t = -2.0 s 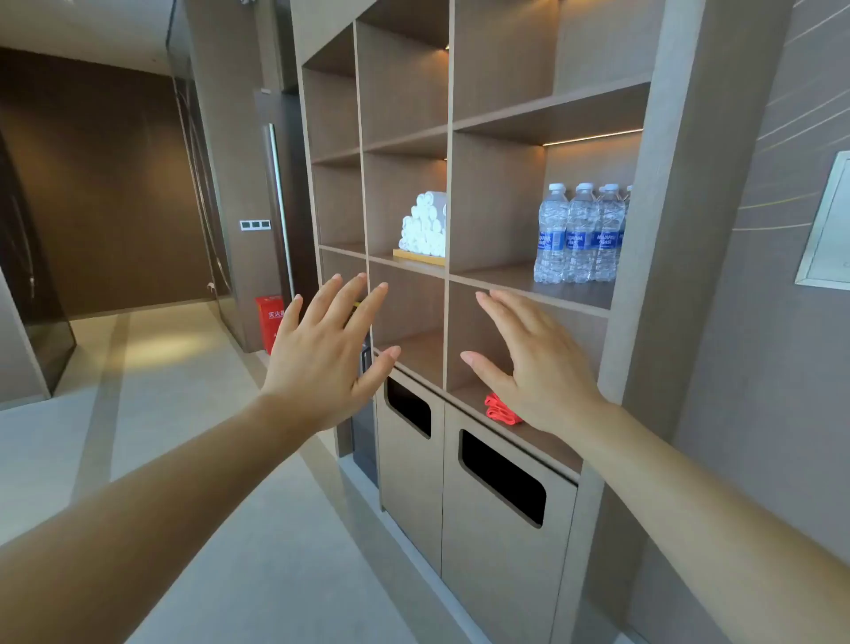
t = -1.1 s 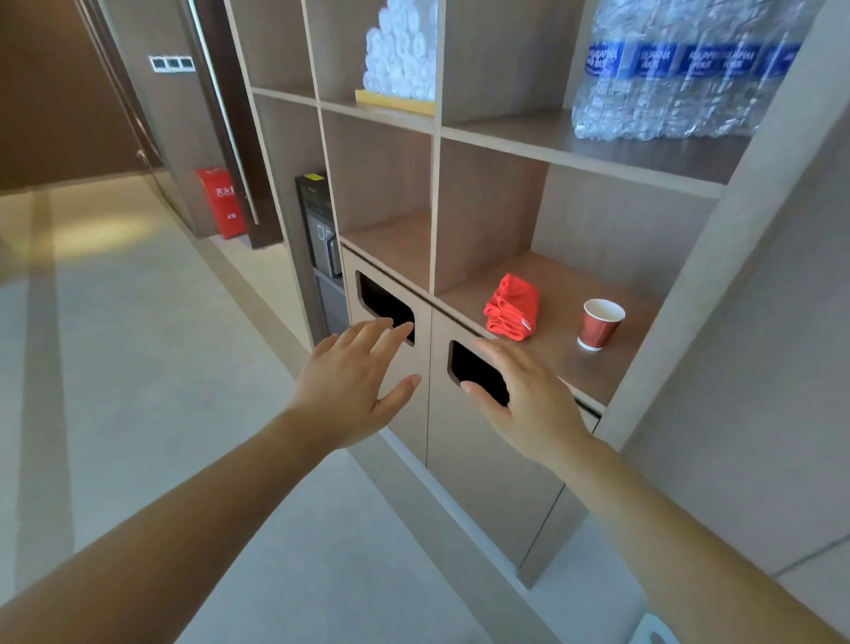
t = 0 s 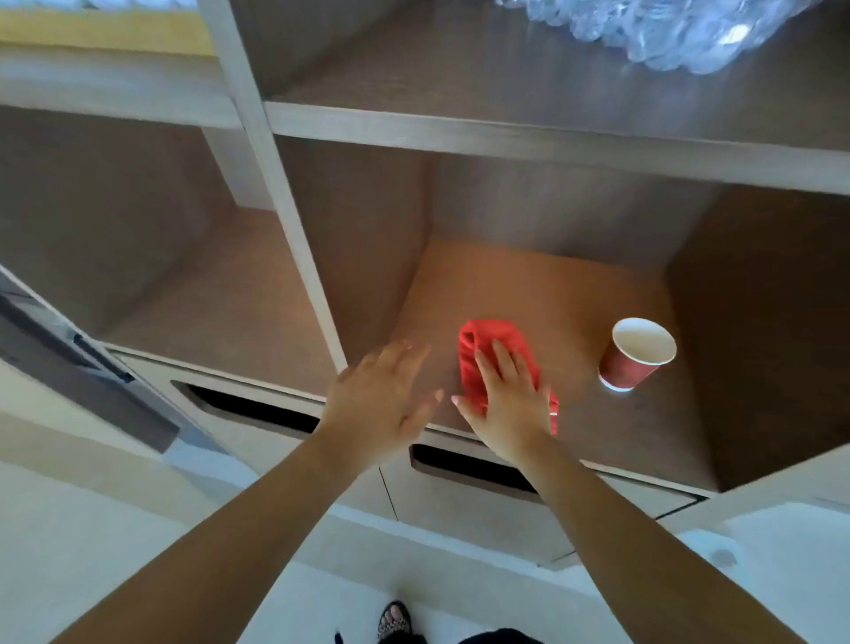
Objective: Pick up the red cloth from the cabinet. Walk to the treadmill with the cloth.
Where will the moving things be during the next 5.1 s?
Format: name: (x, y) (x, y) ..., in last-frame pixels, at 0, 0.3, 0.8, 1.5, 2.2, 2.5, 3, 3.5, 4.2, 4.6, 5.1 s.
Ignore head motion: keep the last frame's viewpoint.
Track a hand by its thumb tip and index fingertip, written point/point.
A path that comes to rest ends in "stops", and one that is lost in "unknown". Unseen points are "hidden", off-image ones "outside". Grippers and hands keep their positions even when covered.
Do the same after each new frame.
red cloth: (502, 369) (521, 375) (621, 479) hidden hidden hidden hidden hidden hidden hidden hidden
left hand: (440, 389)/(427, 342) (463, 376)/(464, 337) (573, 445)/(579, 403) unknown
right hand: (456, 392)/(480, 344) (482, 404)/(509, 355) (594, 519)/(630, 471) unknown

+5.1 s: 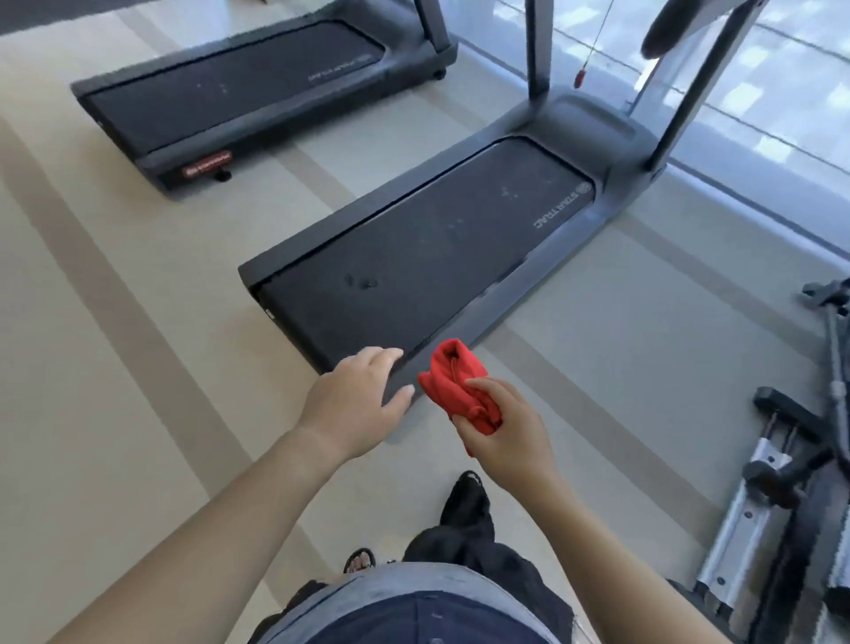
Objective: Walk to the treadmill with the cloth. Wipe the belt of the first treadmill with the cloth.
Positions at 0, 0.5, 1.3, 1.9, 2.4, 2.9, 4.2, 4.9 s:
red cloth: (461, 386) (411, 269) (378, 245) (359, 301) (355, 312) (359, 328) (357, 350) (342, 341)
left hand: (410, 379)/(401, 342) (380, 277)/(359, 261) (355, 261)/(337, 260) (343, 317)/(331, 311) (333, 338)/(320, 330) (337, 345)/(323, 337) (330, 371)/(316, 361) (321, 361)/(307, 356)
right hand: (457, 417)/(463, 382) (419, 287)/(411, 268) (387, 254)/(378, 243) (366, 312)/(359, 302) (350, 326)/(338, 306) (359, 344)/(344, 326) (349, 363)/(338, 344) (335, 353)/(325, 336)

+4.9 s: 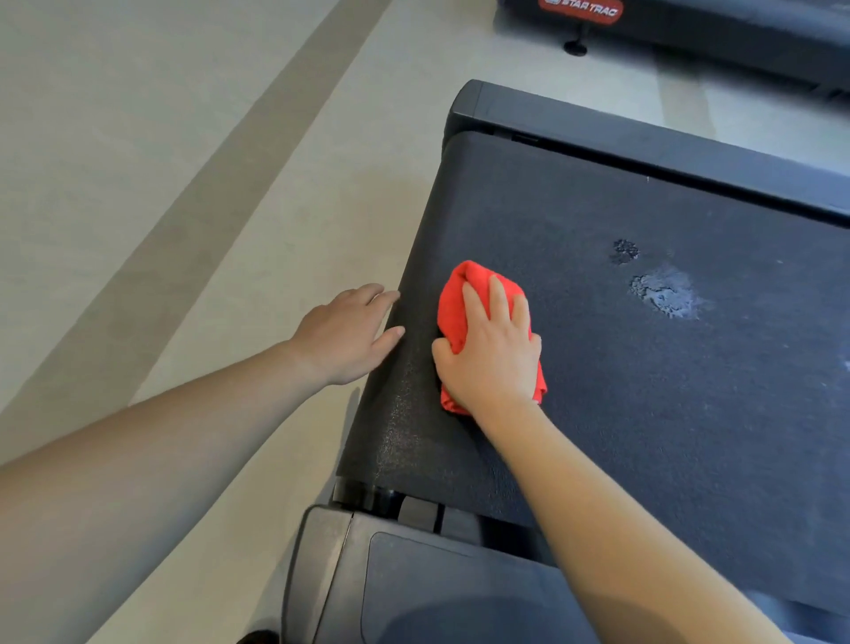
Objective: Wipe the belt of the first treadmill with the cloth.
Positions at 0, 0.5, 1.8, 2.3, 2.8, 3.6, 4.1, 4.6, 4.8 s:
red cloth: (486, 333) (520, 278) (505, 199) (510, 161) (558, 232) (570, 216) (578, 231) (603, 281) (617, 294)
left hand: (400, 322)/(395, 284) (453, 259)/(443, 222) (453, 222)/(437, 194) (466, 205)/(455, 177) (513, 223)/(510, 193) (514, 219)/(504, 183) (511, 215)/(505, 185) (531, 266)/(524, 232) (533, 270)/(528, 236)
right hand: (443, 340)/(467, 288) (490, 277)/(510, 232) (477, 199)/(490, 166) (485, 152)/(495, 125) (534, 222)/(546, 190) (545, 204)/(557, 176) (550, 226)/(564, 192) (575, 274)/(591, 241) (591, 282)/(609, 253)

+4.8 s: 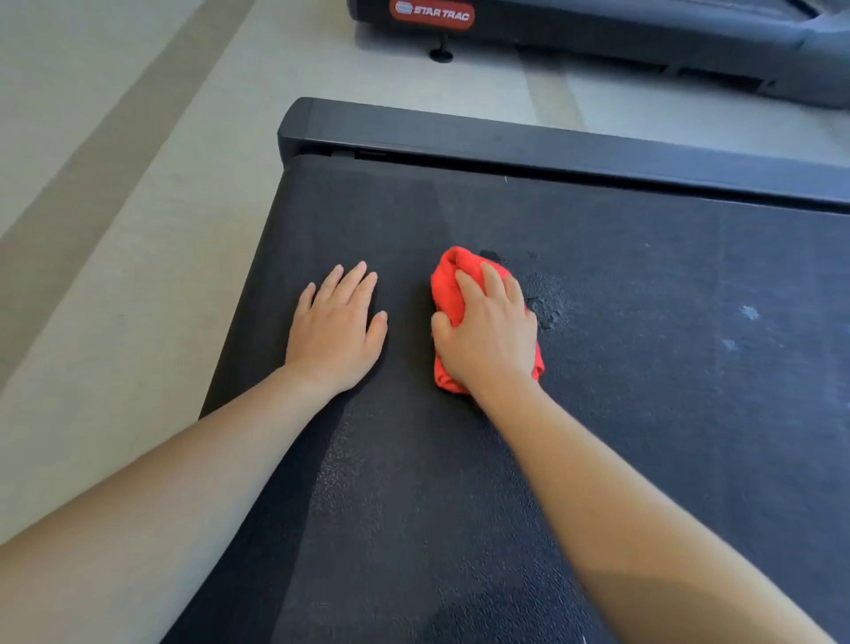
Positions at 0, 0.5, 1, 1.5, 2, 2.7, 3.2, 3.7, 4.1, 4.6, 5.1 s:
red cloth: (479, 317) (502, 342) (489, 249) (472, 198) (518, 307) (539, 476) (524, 424) (484, 474) (523, 452) (578, 306) (538, 212)
left hand: (381, 307)/(371, 267) (415, 315)/(412, 267) (420, 233)/(405, 197) (419, 230)/(405, 194) (433, 282)/(417, 241) (432, 330)/(425, 285) (410, 376)/(419, 329) (387, 384)/(402, 341) (418, 386)/(421, 331) (512, 295)/(502, 254) (509, 263)/(493, 228)
right hand: (446, 310)/(464, 271) (465, 336)/(482, 292) (458, 241)/(468, 208) (445, 190)/(455, 166) (486, 301)/(495, 259) (502, 481)/(515, 410) (483, 425)/(502, 368) (433, 476)/(469, 410) (485, 455)/(513, 392) (544, 298)/(557, 258) (512, 207)/(516, 175)

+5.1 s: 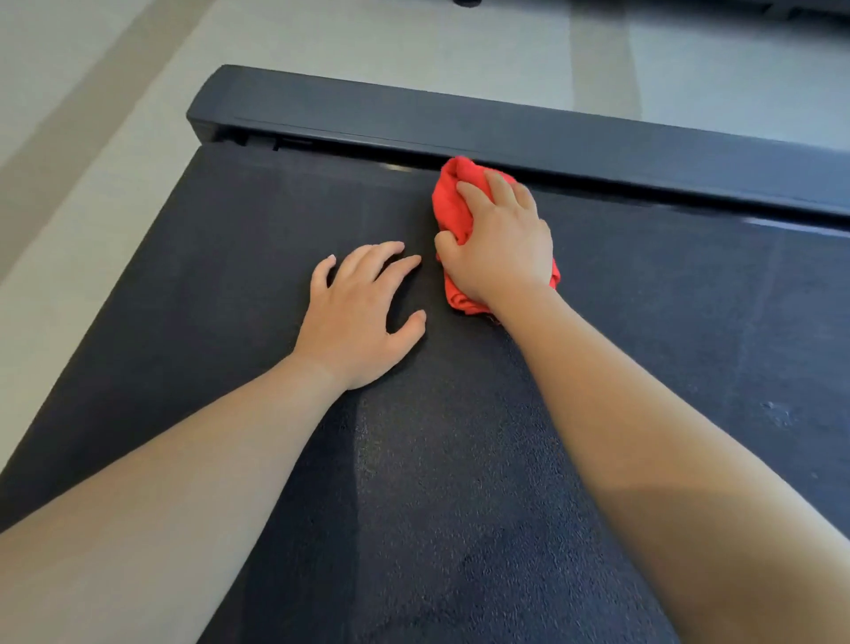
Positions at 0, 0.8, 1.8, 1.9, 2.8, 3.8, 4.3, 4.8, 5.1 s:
red cloth: (487, 235) (521, 352) (566, 289) (562, 265) (589, 436) outside outside (694, 624) (695, 441)
left hand: (423, 311)/(417, 257) (420, 306)/(413, 254) (474, 265)/(446, 216) (473, 258)/(449, 209) (459, 348)/(443, 297) (427, 508)/(422, 434) (530, 522)/(525, 442) (554, 500)/(545, 422) (595, 366)/(575, 308)
right hand: (448, 228)/(464, 181) (482, 350)/(501, 289) (528, 282)/(538, 233) (526, 257)/(533, 212) (539, 441)/(554, 372) outside outside/(656, 621) (640, 613)/(655, 519) (652, 431)/(663, 377)

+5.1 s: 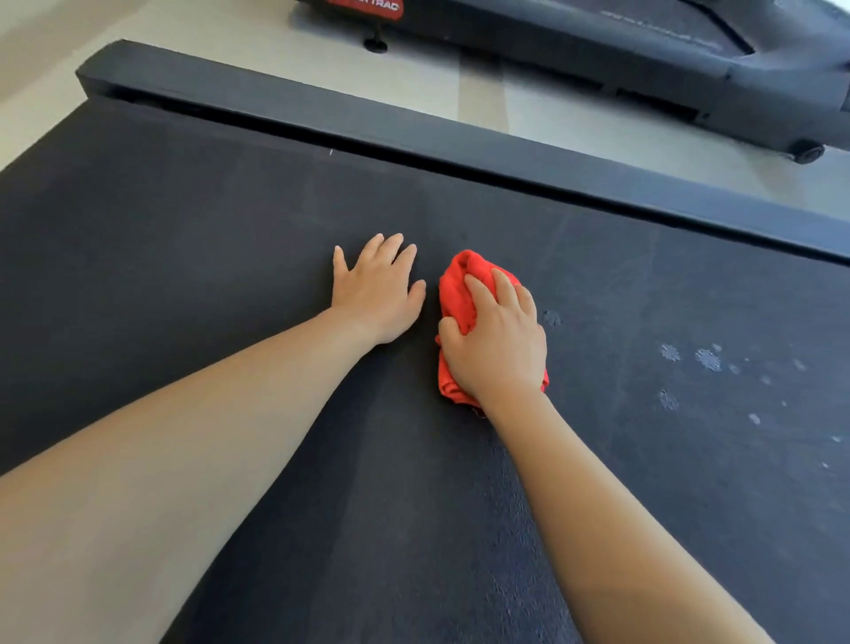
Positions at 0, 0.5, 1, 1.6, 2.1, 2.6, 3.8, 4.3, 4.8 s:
red cloth: (486, 327) (470, 223) (524, 310) (570, 394) (558, 309) (557, 282) (566, 320) (627, 415) (648, 461)
left hand: (420, 278)/(409, 238) (419, 238)/(402, 197) (417, 237)/(399, 200) (481, 313)/(472, 270) (486, 315)/(476, 272) (495, 250)/(495, 219) (479, 281)/(480, 244) (552, 404)/(527, 345) (553, 394)/(543, 339)
right hand: (453, 317)/(466, 282) (443, 211)/(450, 181) (493, 303)/(503, 263) (536, 379)/(555, 333) (531, 303)/(539, 267) (529, 275)/(531, 240) (549, 315)/(549, 274) (617, 423)/(592, 365) (612, 464)/(618, 404)

